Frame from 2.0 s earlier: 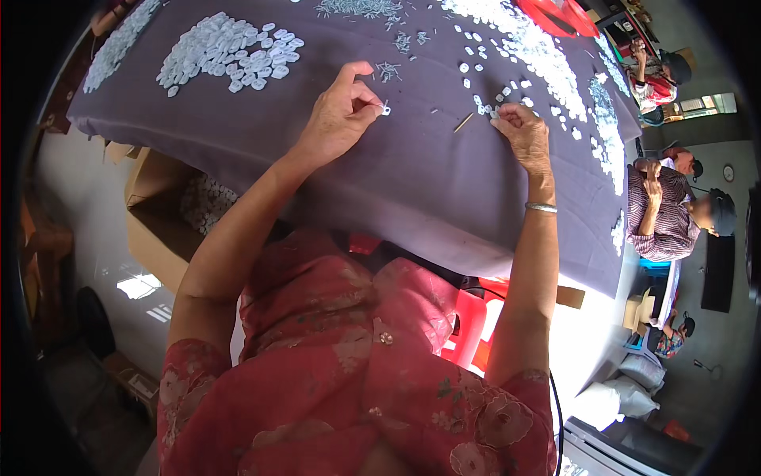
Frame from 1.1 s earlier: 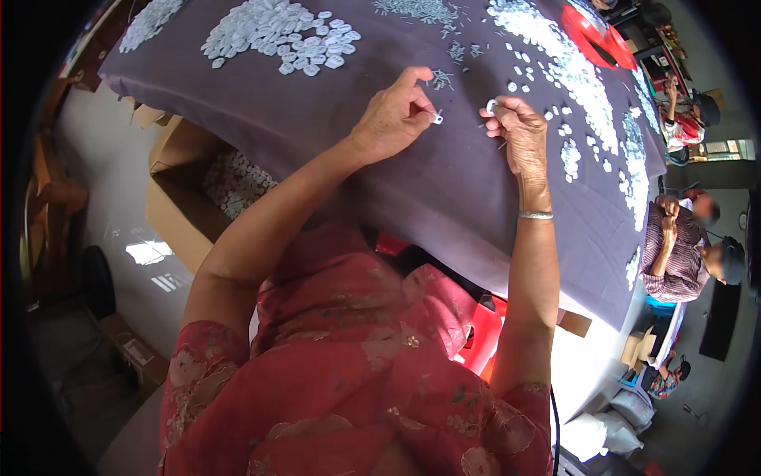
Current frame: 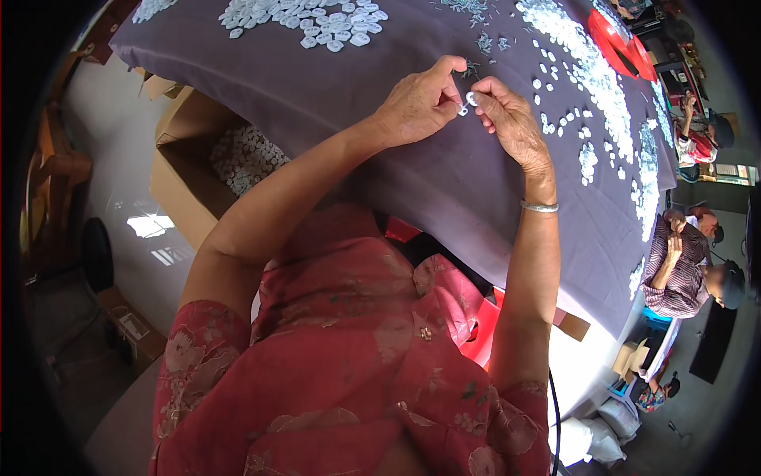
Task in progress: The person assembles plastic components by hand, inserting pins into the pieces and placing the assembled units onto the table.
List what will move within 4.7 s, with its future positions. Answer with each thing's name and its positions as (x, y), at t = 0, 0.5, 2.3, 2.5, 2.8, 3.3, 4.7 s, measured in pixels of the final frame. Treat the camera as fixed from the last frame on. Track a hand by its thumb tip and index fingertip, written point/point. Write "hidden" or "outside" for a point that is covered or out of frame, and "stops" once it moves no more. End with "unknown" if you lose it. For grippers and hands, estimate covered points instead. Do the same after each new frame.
white oval plastic shell: (471, 98) (471, 98) (469, 96) (468, 98) (465, 100) (463, 98) (456, 107)
right hand: (476, 93)/(471, 97) (475, 94)/(472, 96) (473, 97)/(470, 94) (471, 98)/(469, 96) (471, 102)/(468, 100) (471, 99)/(466, 96) (464, 106)/(462, 99)

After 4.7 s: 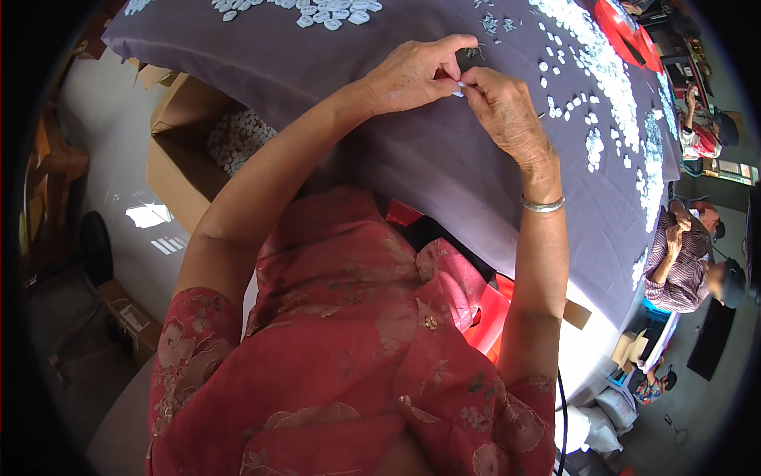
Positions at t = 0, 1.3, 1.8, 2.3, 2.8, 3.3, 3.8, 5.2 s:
small white plastic piece with pin: (458, 92) (462, 92) (464, 95) (462, 97) (459, 101) (458, 104) (460, 105) (471, 80)
white oval plastic shell: (460, 87) (466, 89) (468, 93) (466, 96) (461, 100) (460, 103) (461, 105) (473, 80)
left hand: (454, 86)/(476, 47) (454, 83)/(470, 47) (459, 89)/(466, 49) (459, 88)/(472, 61) (458, 90)/(477, 68) (459, 95)/(481, 71) (460, 98)/(483, 76) (466, 74)/(480, 45)
right hand: (469, 86)/(467, 80) (458, 102)/(471, 81) (450, 104)/(464, 86) (447, 107)/(471, 99) (444, 110)/(467, 99) (442, 110)/(466, 103) (443, 110)/(468, 110) (465, 89)/(464, 90)

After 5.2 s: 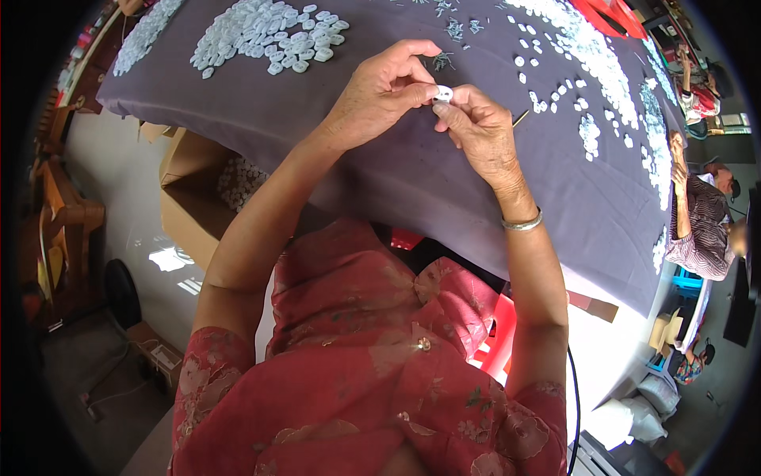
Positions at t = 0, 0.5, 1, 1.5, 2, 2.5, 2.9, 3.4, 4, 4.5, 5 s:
small white plastic piece with pin: (441, 94) (438, 84) (438, 82) (441, 84) (439, 84) (441, 85) (440, 101) (438, 115) (441, 122) (439, 116) (285, 38)
white oval plastic shell: (444, 93) (441, 83) (440, 80) (443, 83) (442, 82) (444, 84) (443, 100) (439, 115) (442, 122) (440, 116) (285, 38)
left hand: (433, 89)/(442, 55) (429, 80)/(433, 52) (430, 76)/(431, 54) (431, 80)/(431, 55) (429, 80)/(434, 54) (431, 87)/(442, 78) (436, 99)/(441, 95) (433, 107)/(438, 95) (441, 106)/(444, 101) (437, 102)/(443, 90) (308, 28)/(306, 23)

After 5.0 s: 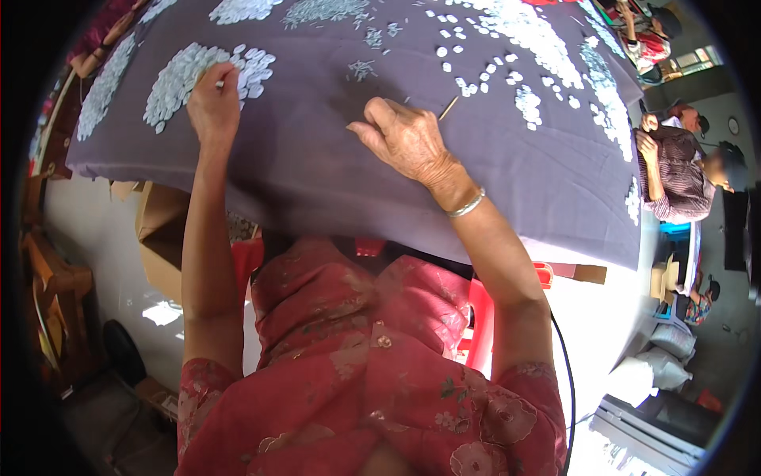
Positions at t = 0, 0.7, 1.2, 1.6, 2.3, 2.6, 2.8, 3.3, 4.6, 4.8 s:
small white plastic piece with hole: (484, 87) (484, 87) (477, 80) (367, 88) (346, 98) (350, 102) (351, 97) (350, 103) (337, 91) (343, 94)
left hand: (239, 70)/(236, 65) (323, 76)/(317, 109) (339, 85)/(326, 109) (357, 97)/(352, 82) (338, 92)/(341, 89) (345, 96)/(344, 96) (345, 92)/(349, 93) (347, 101)/(352, 91) (342, 92)/(344, 80) (349, 94)/(345, 72)
right hand: (357, 127)/(380, 122) (495, 80)/(498, 79) (472, 82)/(476, 79) (379, 82)/(373, 77) (356, 93)/(350, 89) (356, 97)/(350, 93) (357, 94)/(353, 95) (357, 97)/(355, 104) (383, 76)/(390, 72) (382, 73)/(384, 72)

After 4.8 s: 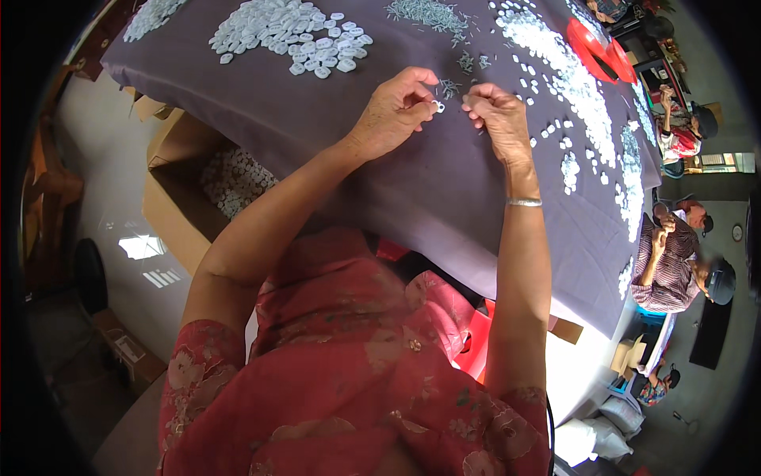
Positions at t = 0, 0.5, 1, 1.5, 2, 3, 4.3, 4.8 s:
small white plastic piece with hole: (439, 107) (447, 119) (447, 119) (445, 120) (444, 123) (438, 125) (448, 123) (447, 123)
thin metal pin: (463, 105) (452, 115) (448, 114) (445, 114) (444, 118) (442, 118) (452, 117) (451, 117)
white oval plastic shell: hidden hidden hidden hidden hidden hidden (500, 120) (498, 139)
left hand: (437, 107)/(439, 85) (444, 119)/(446, 93) (444, 119)/(443, 91) (441, 119)/(440, 88) (440, 120)/(436, 90) (434, 122)/(432, 90) (443, 121)/(450, 112) (442, 122)/(449, 111)
right hand: (467, 99)/(468, 98) (462, 108)/(461, 102) (457, 108)/(450, 108) (454, 109)/(447, 112) (452, 112)/(446, 116) (477, 103)/(460, 106) (509, 120)/(502, 116) (504, 141)/(505, 135)

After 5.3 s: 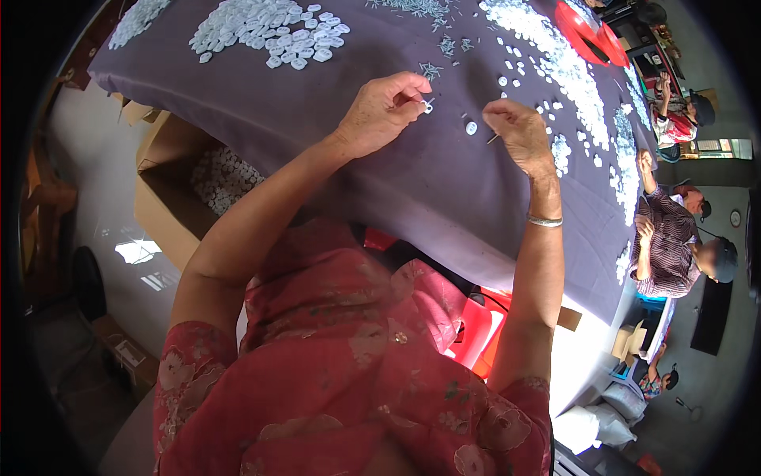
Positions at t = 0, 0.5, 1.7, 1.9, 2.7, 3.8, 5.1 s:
white oval plastic shell: (471, 127) (475, 132) (436, 84) (433, 85) (431, 86) (422, 90) (425, 104)
left hand: (422, 105)/(430, 92) (425, 107)/(433, 88) (422, 99)/(419, 70) (422, 100)/(419, 71) (421, 100)/(417, 72) (420, 97)/(414, 70) (423, 95)/(425, 83)
right hand: (488, 117)/(488, 112) (473, 133)/(475, 129) (442, 83)/(440, 78) (441, 84)/(439, 79) (439, 87)/(438, 81) (428, 95)/(422, 86) (418, 109)/(418, 91)

